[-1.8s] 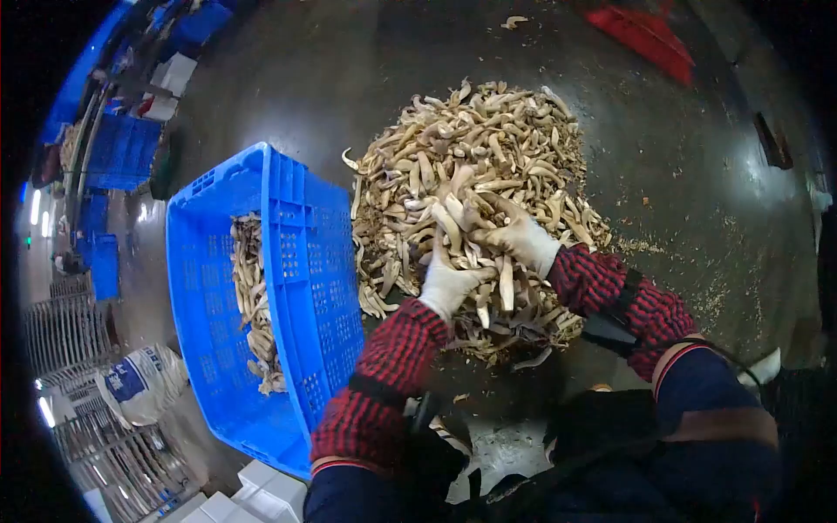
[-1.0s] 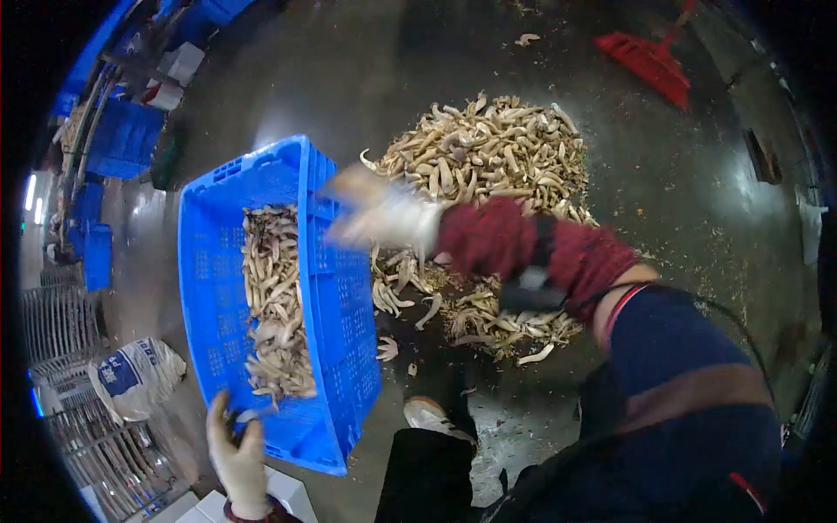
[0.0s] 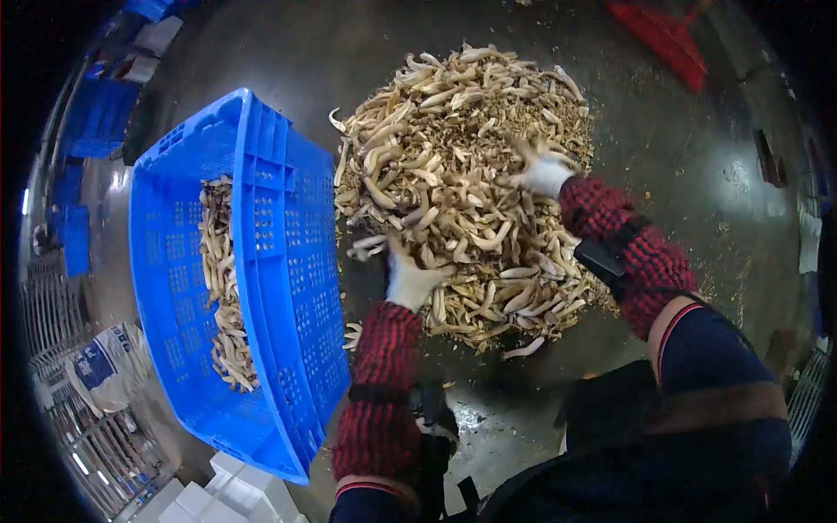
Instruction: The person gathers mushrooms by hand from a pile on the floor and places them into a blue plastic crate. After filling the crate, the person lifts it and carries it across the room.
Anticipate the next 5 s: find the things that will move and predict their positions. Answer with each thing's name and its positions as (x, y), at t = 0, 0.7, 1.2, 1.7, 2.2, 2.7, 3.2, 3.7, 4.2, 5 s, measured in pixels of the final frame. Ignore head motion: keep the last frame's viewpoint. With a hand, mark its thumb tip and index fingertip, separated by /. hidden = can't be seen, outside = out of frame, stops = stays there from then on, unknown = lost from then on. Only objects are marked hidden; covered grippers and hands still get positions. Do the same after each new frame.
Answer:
handful of pale mushrooms: (445, 222) (393, 227) (193, 363) hidden hidden hidden hidden hidden hidden hidden
handful of pale mushrooms: hidden hidden hidden hidden hidden (508, 290) (493, 267) (475, 242) (435, 252) hidden
left hand: (444, 269)/(388, 225) (442, 271)/(385, 222) (186, 438)/(159, 422) (438, 309)/(390, 282) (476, 336)/(466, 328) (529, 351)/(522, 319) (518, 301)/(465, 275) (502, 273)/(434, 234) (482, 309)/(405, 237) (402, 277)/(357, 251)
right hand: (498, 184)/(512, 138) (389, 271)/(361, 196) (190, 352)/(147, 291) (530, 226)/(542, 201) (570, 258)/(570, 240) (643, 260)/(652, 227) (519, 288)/(504, 237) (488, 270)/(475, 210) (450, 286)/(435, 221) (381, 177)/(394, 152)

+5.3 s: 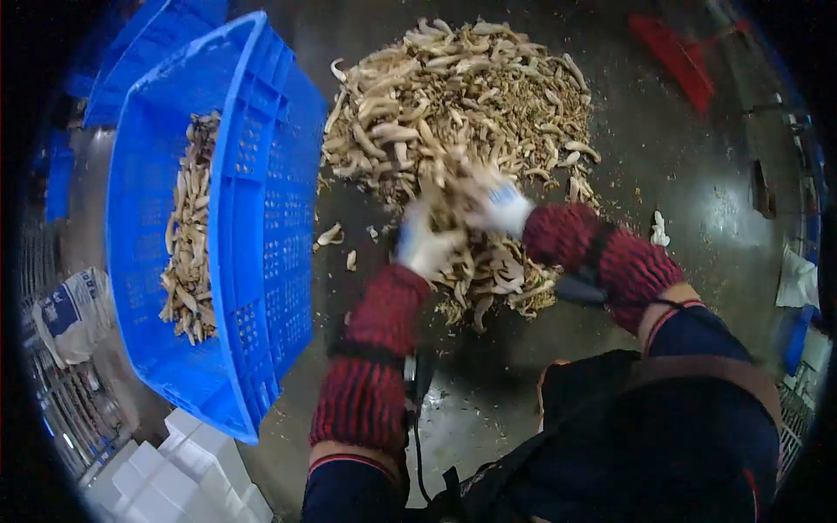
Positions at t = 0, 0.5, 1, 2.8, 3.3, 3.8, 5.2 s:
handful of pale mushrooms: (447, 199) (487, 231) (494, 249) hidden hidden hidden hidden
left hand: (459, 236)/(437, 195) (492, 268)/(465, 208) (506, 288)/(461, 236) (491, 283)/(479, 262) (523, 232)/(499, 187) unknown
right hand: (465, 214)/(445, 177) (486, 232)/(480, 197) (511, 282)/(508, 216) (588, 210)/(593, 188) (513, 212)/(508, 182) unknown

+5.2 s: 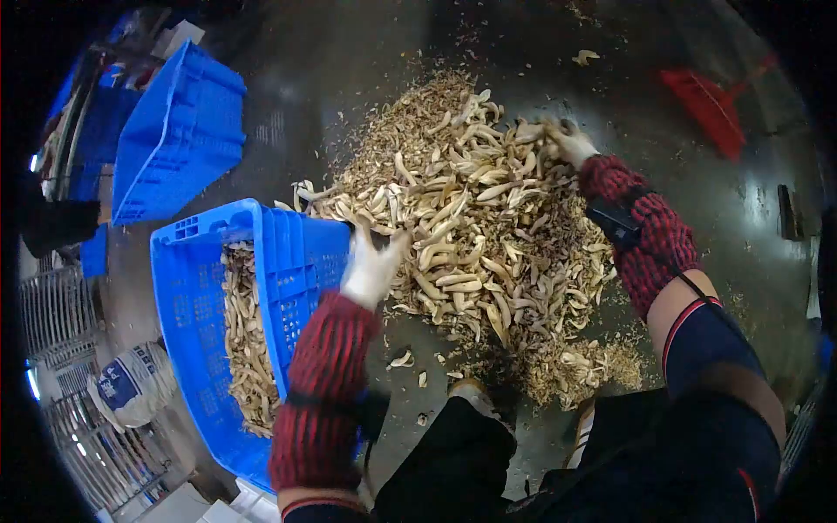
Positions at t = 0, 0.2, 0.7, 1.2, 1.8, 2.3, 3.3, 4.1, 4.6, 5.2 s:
handful of pale mushrooms: hidden hidden (444, 224) (432, 261) (188, 418) hidden hidden hidden hidden hidden
handful of pale mushrooms: hidden hidden hidden hidden hidden hidden (428, 294) (470, 294) (264, 440) hidden
left hand: (394, 242)/(353, 221) (411, 213)/(366, 196) (468, 264)/(403, 209) (447, 292)/(418, 242) (227, 433)/(175, 404) (283, 409)/(282, 396) (438, 335)/(405, 295) (495, 326)/(450, 287) (317, 452)/(285, 433) (382, 342)/(352, 313)
right hand: (547, 131)/(550, 121) (479, 147)/(489, 121) (454, 240)/(455, 182) (422, 268)/(434, 243) (206, 445)/(157, 393) (441, 206)/(443, 187) (449, 259)/(429, 244) (470, 300)/(483, 264) (273, 487)/(210, 456) (475, 166)/(490, 147)

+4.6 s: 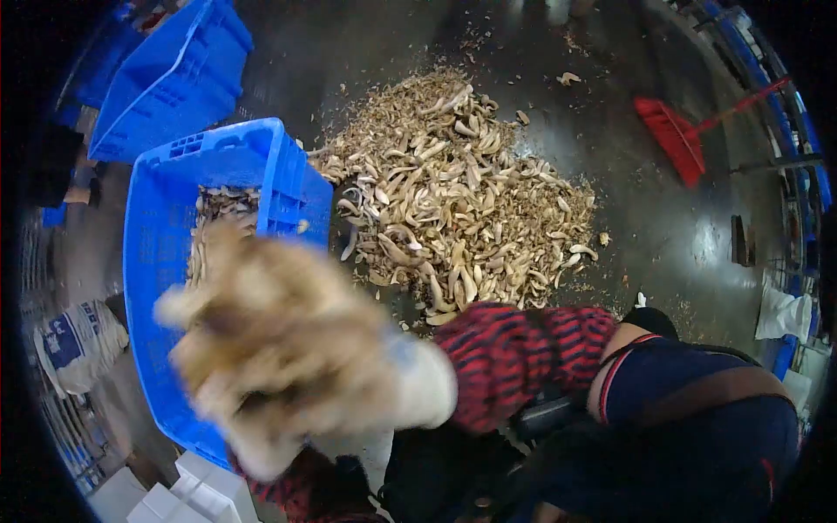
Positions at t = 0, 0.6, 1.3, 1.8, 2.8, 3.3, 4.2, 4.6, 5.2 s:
handful of pale mushrooms: hidden hidden (447, 284) (452, 282) (172, 401) hidden hidden hidden hidden
handful of pale mushrooms: hidden hidden hidden hidden hidden hidden hidden (443, 303) (209, 349)
left hand: (304, 376)/(285, 331) (367, 283)/(339, 254) (438, 323)/(436, 291) (464, 323)/(424, 272) (222, 414)/(196, 404) (316, 302)/(305, 274) (431, 339)/(433, 308) (451, 328)/(433, 290) (235, 379)/(193, 360)
right hand: (266, 394)/(207, 318) (462, 148)/(476, 135) (477, 304)/(451, 275) (455, 312)/(468, 263) (235, 446)/(178, 423) (473, 238)/(466, 219) (524, 248)/(520, 233) (444, 315)/(445, 287) (235, 409)/(205, 375)

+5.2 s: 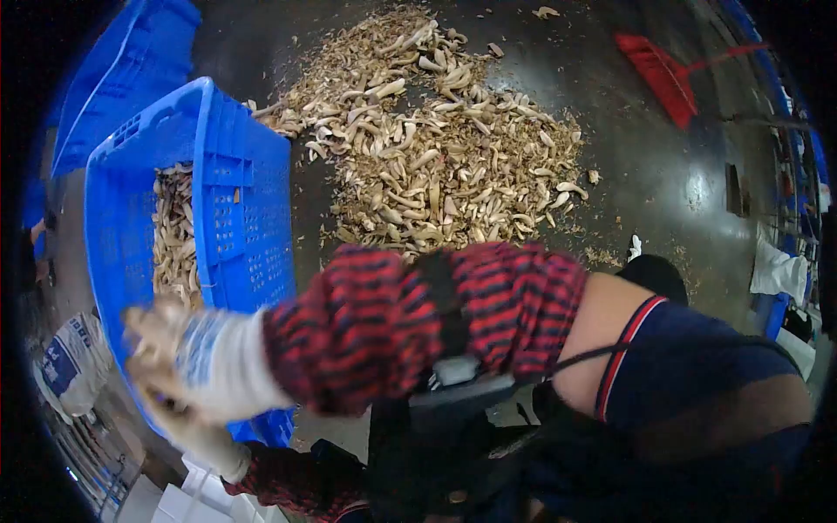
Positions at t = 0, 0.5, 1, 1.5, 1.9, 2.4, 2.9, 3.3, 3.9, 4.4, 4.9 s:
blue plastic crate: (194, 259) (194, 259) (194, 259) (194, 259) (194, 259) (194, 259) (194, 259) (194, 259) (194, 259) (177, 269) (179, 256)
handful of pale mushrooms: hidden hidden hidden hidden (433, 199) (401, 203) (391, 179) (109, 331) hidden hidden hidden
left hand: (193, 369)/(152, 356) (420, 296)/(427, 257) (424, 265)/(433, 233) (410, 249)/(412, 227) (416, 199)/(416, 174) (399, 253)/(397, 228) (362, 228)/(355, 229) (238, 293)/(229, 254) (212, 119)/(175, 121) (223, 101)/(214, 117) (227, 102)/(217, 119)
right hand: (183, 408)/(147, 374) (457, 196)/(437, 183) (466, 257)/(450, 243) (566, 197)/(568, 182) (461, 219)/(445, 207) (421, 207)/(411, 198) (405, 156)/(416, 126) (157, 337)/(76, 300) (487, 307)/(485, 280) (466, 287)/(471, 266) (464, 189)/(474, 181)

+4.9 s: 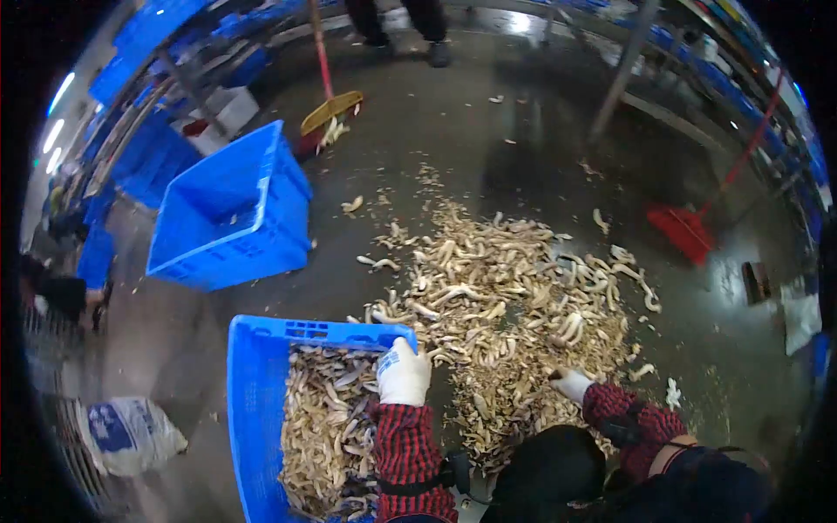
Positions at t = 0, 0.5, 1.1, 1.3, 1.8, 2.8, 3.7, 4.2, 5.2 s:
blue plastic crate: (330, 425) (320, 402) (321, 406) (316, 414) (313, 426) (336, 408) (329, 435) (336, 434) (324, 437)
handful of pale mushrooms: (555, 374) (641, 369) (594, 318) (555, 324) (381, 325) hidden hidden hidden hidden
handful of pale mushrooms: hidden hidden hidden hidden hidden (581, 348) (610, 307) (473, 293) hidden
left hand: (421, 347)/(406, 353) (423, 347)/(408, 351) (420, 349)/(403, 349) (418, 348)/(404, 350) (423, 344)/(415, 335) (415, 346)/(389, 339) (418, 345)/(404, 346) (410, 352)/(407, 346) (408, 352)/(383, 349)
right hand: (551, 386)/(555, 378) (641, 379)/(642, 370) (592, 330)/(592, 310) (555, 329)/(557, 318) (364, 345)/(357, 319) (582, 357)/(587, 349) (603, 319)/(602, 305) (450, 313)/(449, 276) (554, 265)/(553, 259)

